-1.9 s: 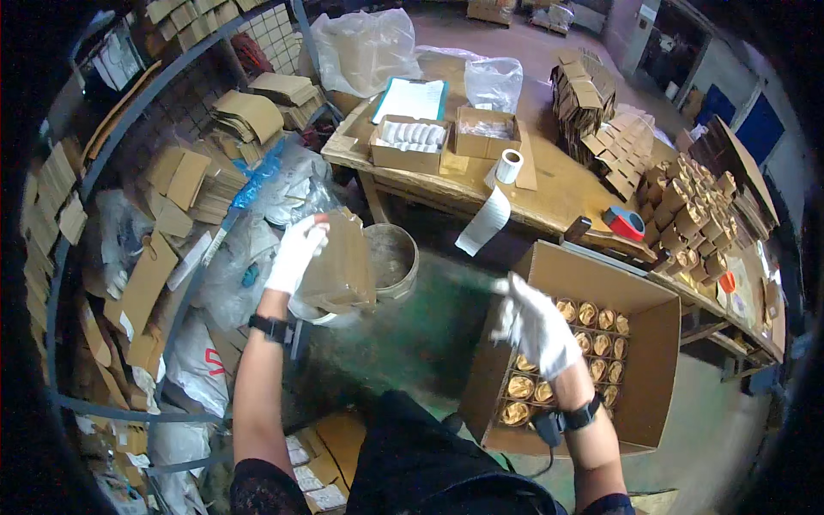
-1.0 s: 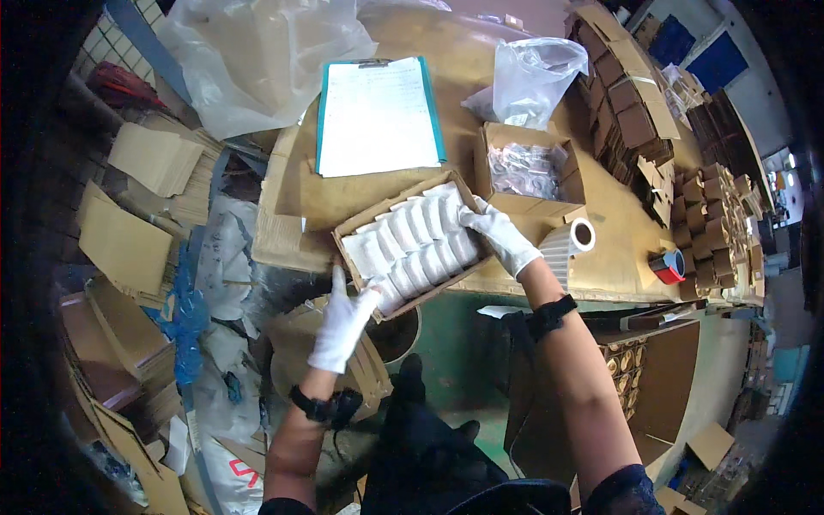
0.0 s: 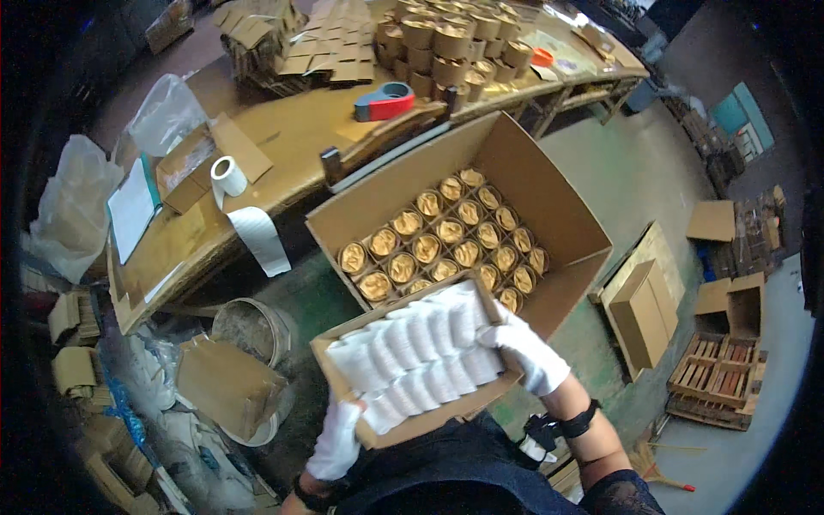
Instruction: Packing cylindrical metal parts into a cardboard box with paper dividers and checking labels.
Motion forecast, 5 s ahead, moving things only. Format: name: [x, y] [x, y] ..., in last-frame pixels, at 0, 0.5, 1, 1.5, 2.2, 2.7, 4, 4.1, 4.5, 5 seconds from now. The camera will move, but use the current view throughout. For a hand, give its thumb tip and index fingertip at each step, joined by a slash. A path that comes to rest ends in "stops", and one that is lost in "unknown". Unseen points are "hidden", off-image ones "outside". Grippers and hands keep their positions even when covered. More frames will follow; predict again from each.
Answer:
small cardboard box of white sachets: [416, 358] [528, 304] [476, 261] [490, 250] [489, 262] [487, 264] [485, 248] stops
bunch of white sachets: hidden hidden hidden hidden [478, 253] [487, 255] [454, 249] [447, 248] [440, 263] [444, 266]
white sachet: hidden hidden hidden hidden hidden hidden [452, 215] [445, 207] [427, 198] [427, 198]
left hand: [363, 406]/[355, 373] [501, 335]/[489, 320] [467, 281]/[464, 281] [476, 260]/[469, 255] [491, 261]/[463, 258] [495, 267]/[476, 256] [454, 237]/[452, 235] [444, 237]/[443, 236] [439, 245]/[439, 249] [439, 248]/[442, 251]
right hand: [481, 335]/[472, 297] [566, 277]/[549, 269] [503, 240]/[488, 233] [508, 222]/[510, 221] [490, 242]/[490, 241] [500, 251]/[492, 245] [458, 223]/[451, 225] [444, 210]/[441, 218] [438, 224]/[438, 221] [448, 238]/[459, 237]

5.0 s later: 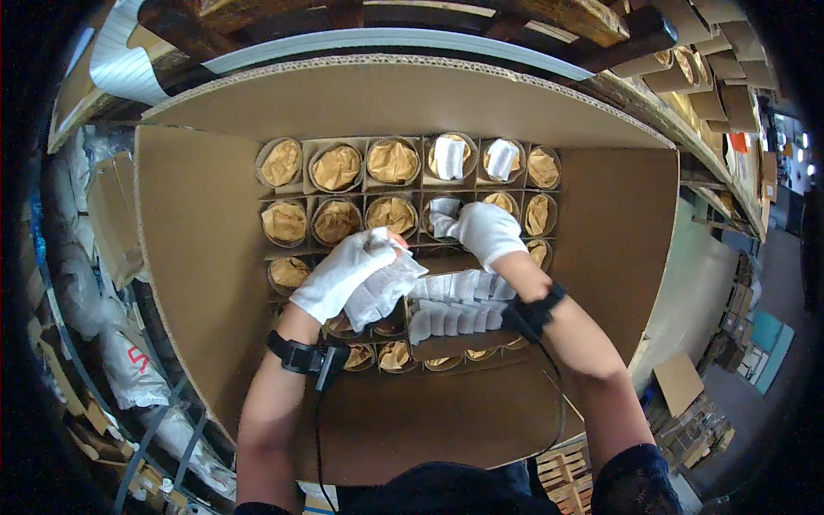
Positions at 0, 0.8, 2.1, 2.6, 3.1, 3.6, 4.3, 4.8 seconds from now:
bunch of white sachets: [384, 286] [434, 290] [376, 274] [418, 302] [379, 300] [346, 289] [344, 248] [358, 274]
white sachet: hidden [470, 257] [540, 177] [540, 166] stops
white sachet: hidden hidden hidden hidden hidden hidden [344, 236] [387, 183]
left hand: [398, 253]/[403, 255] [453, 239]/[448, 239] [373, 238]/[382, 236] [446, 259]/[441, 247] [413, 268]/[415, 259] [350, 219]/[351, 223] [311, 219]/[335, 211] [336, 226]/[352, 247]
right hand: [443, 224]/[460, 232] [474, 259]/[468, 248] [541, 174]/[549, 181] [464, 280]/[467, 265] [520, 203]/[533, 217] [389, 220]/[408, 221] [330, 250]/[355, 256] [383, 189]/[396, 188]

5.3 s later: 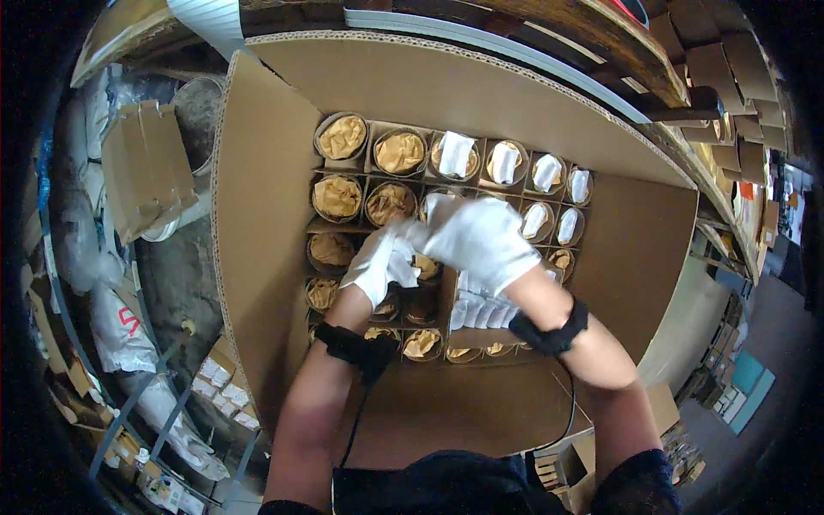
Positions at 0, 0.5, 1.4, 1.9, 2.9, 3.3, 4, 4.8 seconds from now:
small cardboard box of white sachets: [493, 305] [493, 305] [493, 305] [496, 294] [483, 296] [486, 298] [514, 298] [514, 298]
bunch of white sachets: [404, 267] [424, 228] hidden hidden hidden hidden hidden hidden
bunch of white sachets: hidden hidden hidden hidden hidden [527, 290] [472, 269] [370, 288]
white sachet: hidden [429, 215] [406, 150] stops
left hand: [399, 216]/[411, 236] [425, 192]/[427, 195] [403, 179]/[415, 179] [525, 303]/[532, 267] [526, 319]/[530, 289] [529, 314]/[534, 290] [466, 234]/[465, 227] [363, 266]/[370, 254]
right hand: [416, 220]/[450, 218] [432, 213]/[445, 204] [430, 151]/[436, 153] [553, 292]/[555, 278] [543, 306]/[542, 312] [566, 298]/[563, 303] [453, 318]/[463, 305] [403, 244]/[407, 235]

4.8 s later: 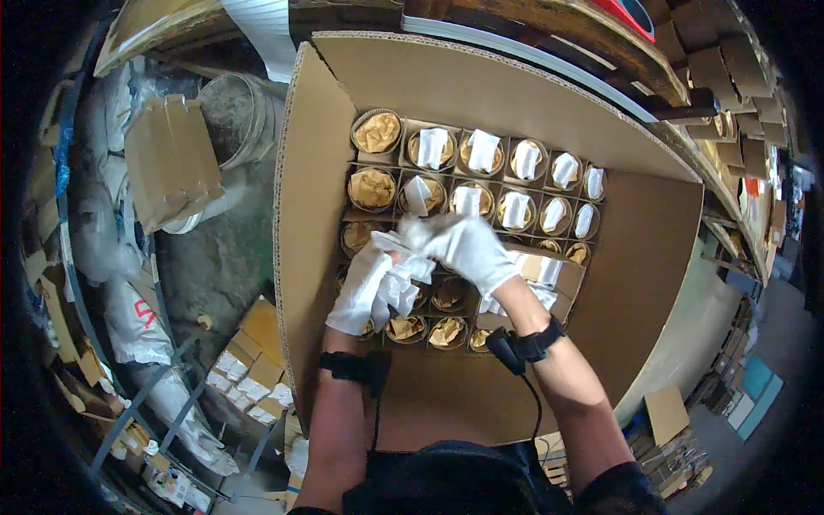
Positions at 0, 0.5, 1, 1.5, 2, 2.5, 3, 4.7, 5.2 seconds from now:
bunch of white sachets: [399, 274] [391, 252] [388, 264] [402, 280] [393, 289] [386, 313] [403, 328] [366, 350] [385, 350]
white sachet: hidden [414, 221] [372, 136] stops
white sachet: hidden hidden hidden hidden hidden [379, 229] [364, 237] stops
left hand: [393, 253]/[399, 243] [372, 235]/[377, 216] [378, 244]/[387, 247] [395, 253]/[399, 247] [378, 254]/[383, 256] [371, 281]/[374, 277] [388, 276]/[402, 291] [345, 306]/[354, 303] [371, 296]/[386, 307]
right hand: [431, 233]/[433, 225] [415, 230]/[413, 234] [396, 147]/[408, 158] [412, 205]/[430, 213] [366, 183]/[395, 190] [381, 247]/[392, 250] [410, 311]/[423, 300] [360, 282]/[374, 285] [383, 363]/[399, 355]

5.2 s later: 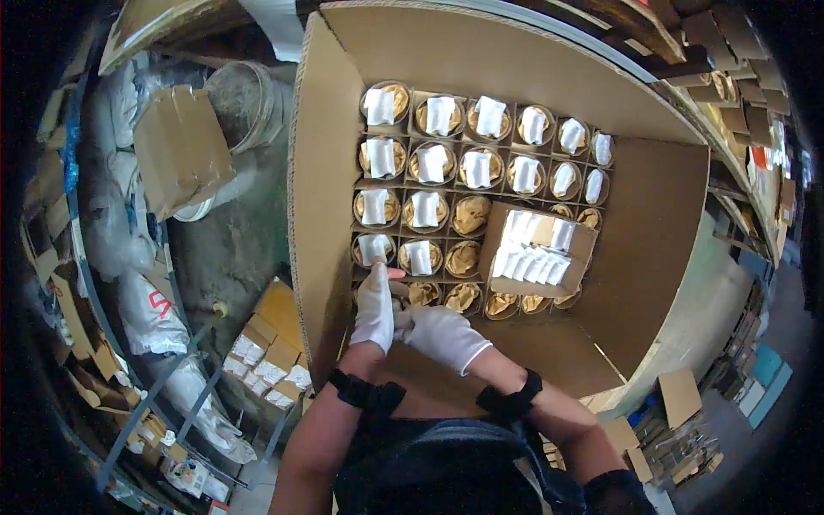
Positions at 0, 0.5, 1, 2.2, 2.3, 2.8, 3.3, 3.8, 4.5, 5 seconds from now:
bunch of white sachets: hidden hidden hidden [559, 269] [557, 284] [378, 306] [373, 323] [366, 329] [419, 334] hidden
white sachet: hidden hidden hidden hidden hidden [433, 287] [405, 295] [417, 293] stops
white sachet: hidden hidden hidden hidden hidden hidden hidden hidden [435, 330] [462, 295]
left hand: [383, 263]/[398, 275] [462, 217]/[465, 210] [510, 250]/[516, 242] [567, 267]/[568, 253] [567, 277]/[571, 264] [390, 287]/[390, 279] [385, 305]/[379, 288] [363, 286]/[359, 279] [423, 317]/[420, 304] [434, 299]/[433, 292]
right hand: [396, 330]/[412, 322] [506, 273]/[511, 271] [567, 255]/[567, 260] [578, 270]/[579, 267] [569, 284]/[570, 275] [434, 302]/[440, 299] [411, 296]/[423, 298] [368, 314]/[378, 316] [433, 336]/[431, 337] [454, 299]/[450, 312]

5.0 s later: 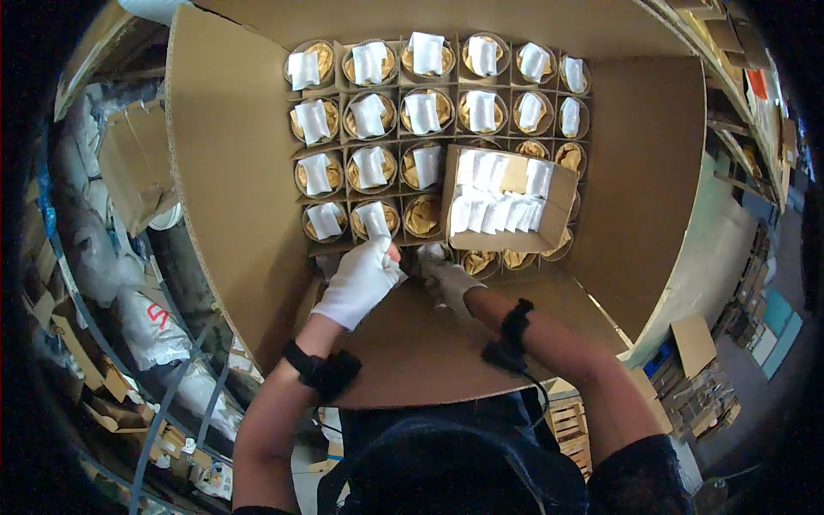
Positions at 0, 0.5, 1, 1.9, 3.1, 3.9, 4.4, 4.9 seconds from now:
small cardboard box of white sachets: [506, 198] [506, 198] [503, 201] [373, 157] [365, 160] [356, 166] [368, 160] [368, 160]
bunch of white sachets: hidden hidden hidden hidden [367, 185] [369, 191] [407, 251] [426, 261]
white sachet: [379, 229] hidden hidden [424, 220] [424, 220] [424, 220] hidden hidden
white sachet: hidden hidden hidden hidden hidden hidden [439, 215] [468, 162]
left hand: [391, 269]/[390, 261] [416, 212]/[423, 190] [413, 217]/[416, 203] [311, 184]/[302, 175] [365, 206]/[349, 176] [367, 209]/[353, 177] [435, 223]/[435, 208] [446, 242]/[442, 240]
right hand: [423, 264]/[423, 279] [461, 263]/[460, 275] [561, 219]/[564, 230] [444, 140]/[452, 144] [417, 159]/[428, 164] [412, 155]/[423, 159] [440, 231]/[442, 223] [468, 184]/[489, 196]

